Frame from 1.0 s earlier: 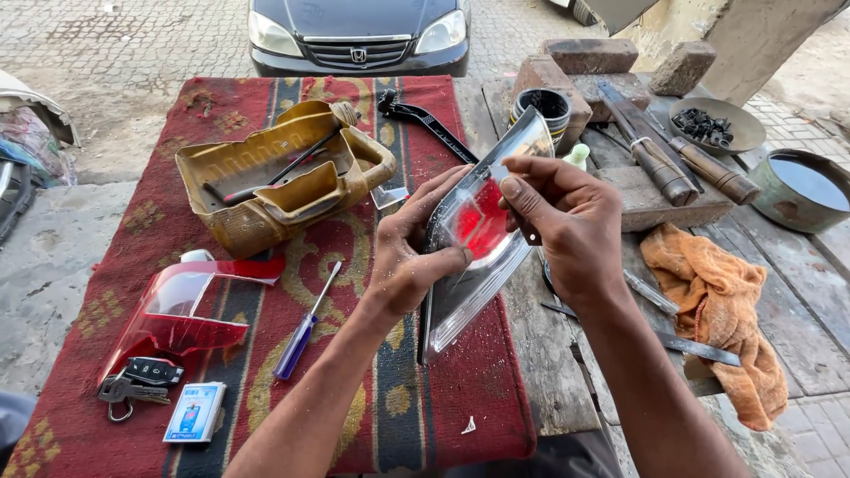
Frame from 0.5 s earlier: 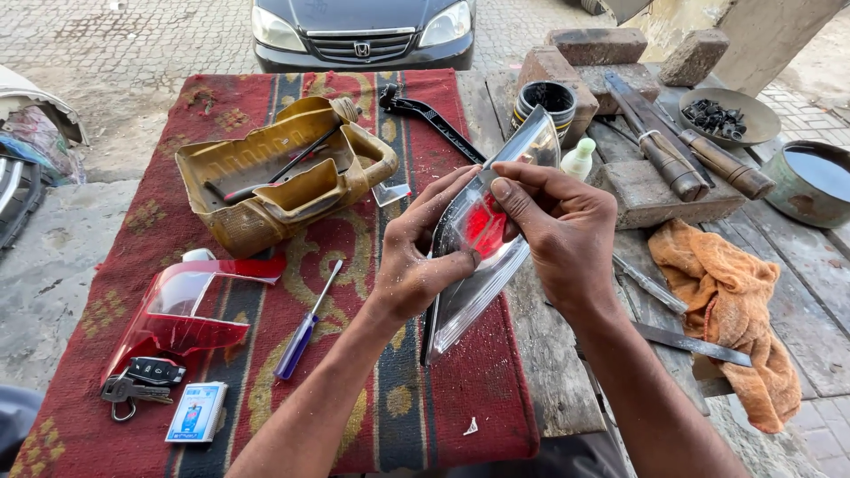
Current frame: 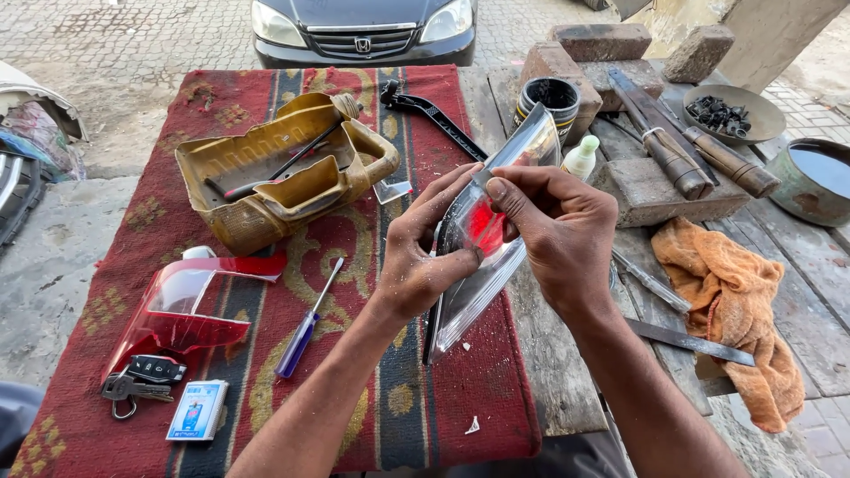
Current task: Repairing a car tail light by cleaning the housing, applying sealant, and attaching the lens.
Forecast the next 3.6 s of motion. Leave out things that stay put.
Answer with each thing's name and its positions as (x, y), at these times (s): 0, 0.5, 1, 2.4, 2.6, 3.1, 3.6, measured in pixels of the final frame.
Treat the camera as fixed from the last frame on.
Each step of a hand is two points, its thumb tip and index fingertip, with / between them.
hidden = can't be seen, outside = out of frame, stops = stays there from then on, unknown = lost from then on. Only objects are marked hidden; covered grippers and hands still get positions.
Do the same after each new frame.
car tail light with clear and red lens: (487, 231) (486, 232) (486, 232) (480, 237) (481, 235) (499, 229) (459, 212)
small metal scraper blade: (485, 179) (481, 177) (481, 177) (466, 194) (466, 187) (562, 153) hidden
left hand: (475, 254)/(476, 170) (474, 254)/(475, 170) (477, 255)/(475, 171) (474, 252)/(476, 170) (475, 252)/(477, 170) (463, 276)/(485, 180) (431, 236)/(424, 155)
right hand: (488, 181)/(497, 173) (486, 179)/(491, 166) (488, 176)/(490, 162) (470, 189)/(471, 173) (473, 192)/(477, 178) (568, 169)/(577, 141) (491, 241)/(485, 238)

